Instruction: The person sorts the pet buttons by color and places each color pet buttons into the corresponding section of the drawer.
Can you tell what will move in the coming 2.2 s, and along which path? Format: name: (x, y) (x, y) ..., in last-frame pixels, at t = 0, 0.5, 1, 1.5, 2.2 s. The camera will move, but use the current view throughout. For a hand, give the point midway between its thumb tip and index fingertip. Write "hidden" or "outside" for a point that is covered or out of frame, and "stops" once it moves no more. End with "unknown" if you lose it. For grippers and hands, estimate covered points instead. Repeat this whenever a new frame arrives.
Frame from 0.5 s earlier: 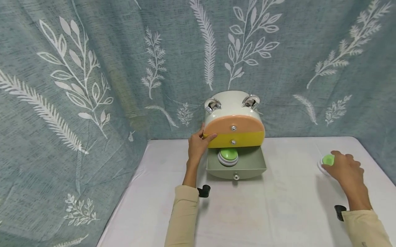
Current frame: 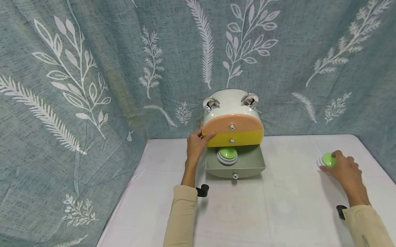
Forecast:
green pet button with white base: (328, 161) (314, 153) (254, 152) (242, 158) (239, 160)
right hand: (318, 162) (301, 152) (242, 151) (231, 158) (231, 154)

